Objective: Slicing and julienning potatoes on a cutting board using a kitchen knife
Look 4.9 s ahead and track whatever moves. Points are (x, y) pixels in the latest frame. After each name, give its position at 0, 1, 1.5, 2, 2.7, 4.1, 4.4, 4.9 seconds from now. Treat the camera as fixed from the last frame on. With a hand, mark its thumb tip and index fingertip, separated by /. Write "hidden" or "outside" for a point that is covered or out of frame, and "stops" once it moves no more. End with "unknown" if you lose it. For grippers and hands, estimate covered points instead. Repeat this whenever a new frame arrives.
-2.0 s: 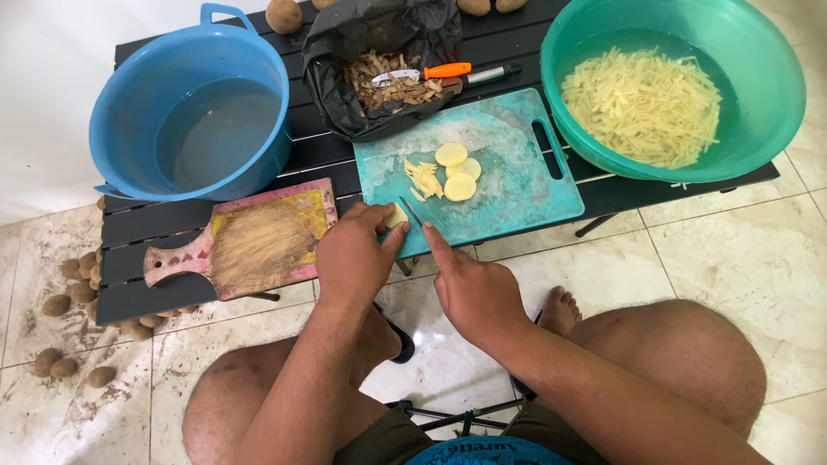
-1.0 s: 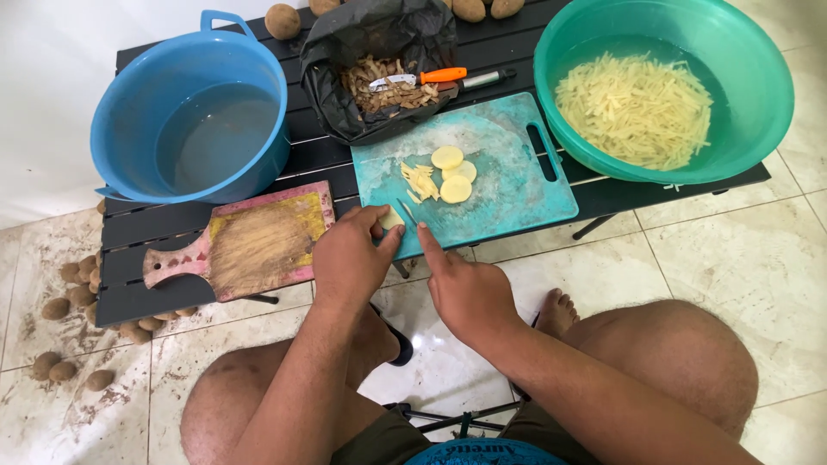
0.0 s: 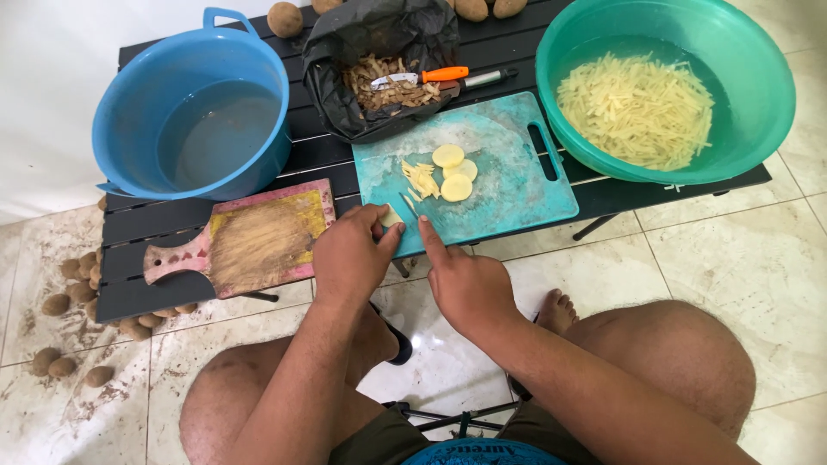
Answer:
right hand: (440, 267)/(423, 221) (441, 267)/(421, 225) (434, 275)/(413, 232) (432, 277)/(413, 232) (432, 277)/(410, 232) (427, 268)/(405, 226) (441, 260)/(421, 219) (433, 273)/(408, 231)

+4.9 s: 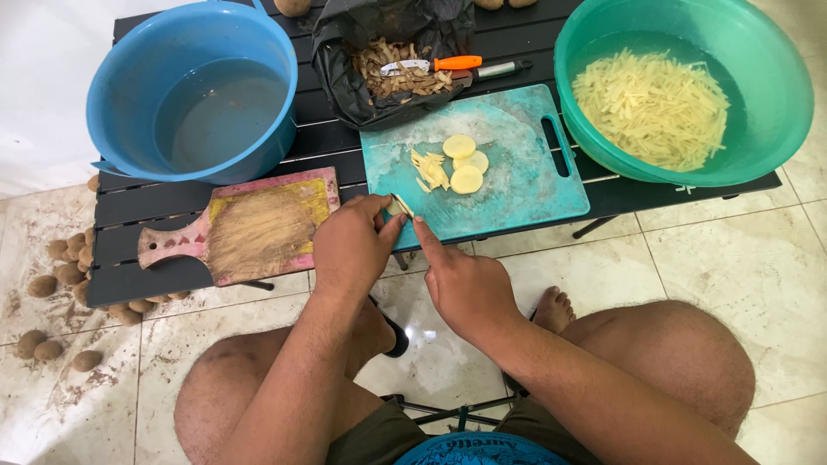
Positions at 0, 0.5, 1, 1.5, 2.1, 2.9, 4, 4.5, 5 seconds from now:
small kitchen knife: (410, 214) (422, 200) (432, 202) (450, 194) (416, 214) (405, 209) (418, 215) (409, 211) (416, 206)
left hand: (400, 220)/(390, 203) (396, 219)/(390, 204) (398, 219)/(390, 200) (412, 219)/(416, 195) (400, 217)/(385, 201) stops
right hand: (439, 267)/(415, 224) (444, 253)/(427, 210) (459, 242)/(439, 203) (470, 228)/(454, 193) (449, 260)/(426, 222) (442, 253)/(416, 217) (450, 261)/(427, 223) (440, 260)/(415, 222) (447, 254)/(425, 215)

